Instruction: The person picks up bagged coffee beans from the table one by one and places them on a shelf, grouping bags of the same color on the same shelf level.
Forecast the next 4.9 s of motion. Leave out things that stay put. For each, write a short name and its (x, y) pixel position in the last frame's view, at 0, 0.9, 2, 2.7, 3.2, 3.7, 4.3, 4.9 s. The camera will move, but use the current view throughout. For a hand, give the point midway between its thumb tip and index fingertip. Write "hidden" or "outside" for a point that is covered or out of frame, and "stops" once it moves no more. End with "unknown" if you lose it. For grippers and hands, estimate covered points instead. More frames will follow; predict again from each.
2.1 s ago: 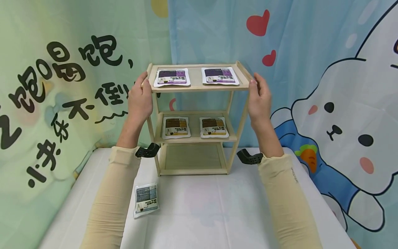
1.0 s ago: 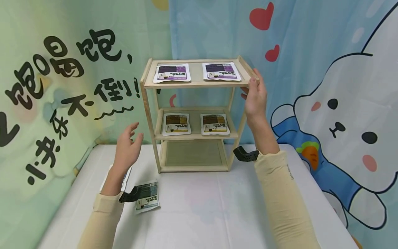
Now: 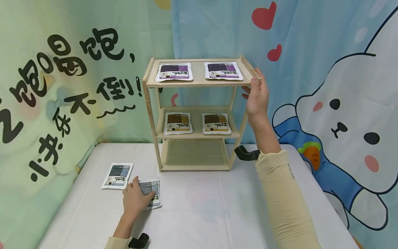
blue and white coffee bag: (149, 194) (156, 192) (179, 174) (181, 156) (181, 151) stops
left hand: (162, 180) (173, 180) (194, 165) (196, 150) (195, 144) (195, 146) (196, 148) (201, 142)

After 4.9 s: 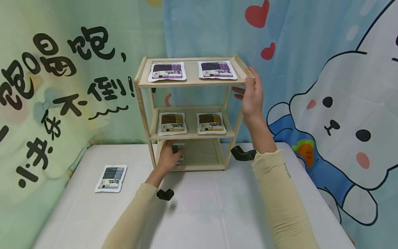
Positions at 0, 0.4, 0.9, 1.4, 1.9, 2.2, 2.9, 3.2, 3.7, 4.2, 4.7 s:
blue and white coffee bag: (111, 178) (111, 178) (111, 178) (111, 178) (112, 178) (113, 178) (119, 178) (127, 180) (150, 184) (171, 180) (186, 165)
left hand: (196, 142) (199, 154) (170, 163) (135, 163) (127, 169) (129, 169) (139, 170) (147, 171) (168, 175) (187, 171) (202, 158)

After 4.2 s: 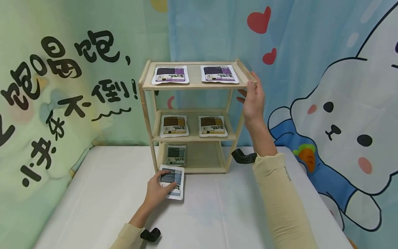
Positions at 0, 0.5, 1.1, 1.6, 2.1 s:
blue and white coffee bag: (172, 182) (188, 167) (202, 155) (207, 154) (207, 156)
left hand: (188, 173) (204, 160) (216, 149) (219, 149) (220, 151)

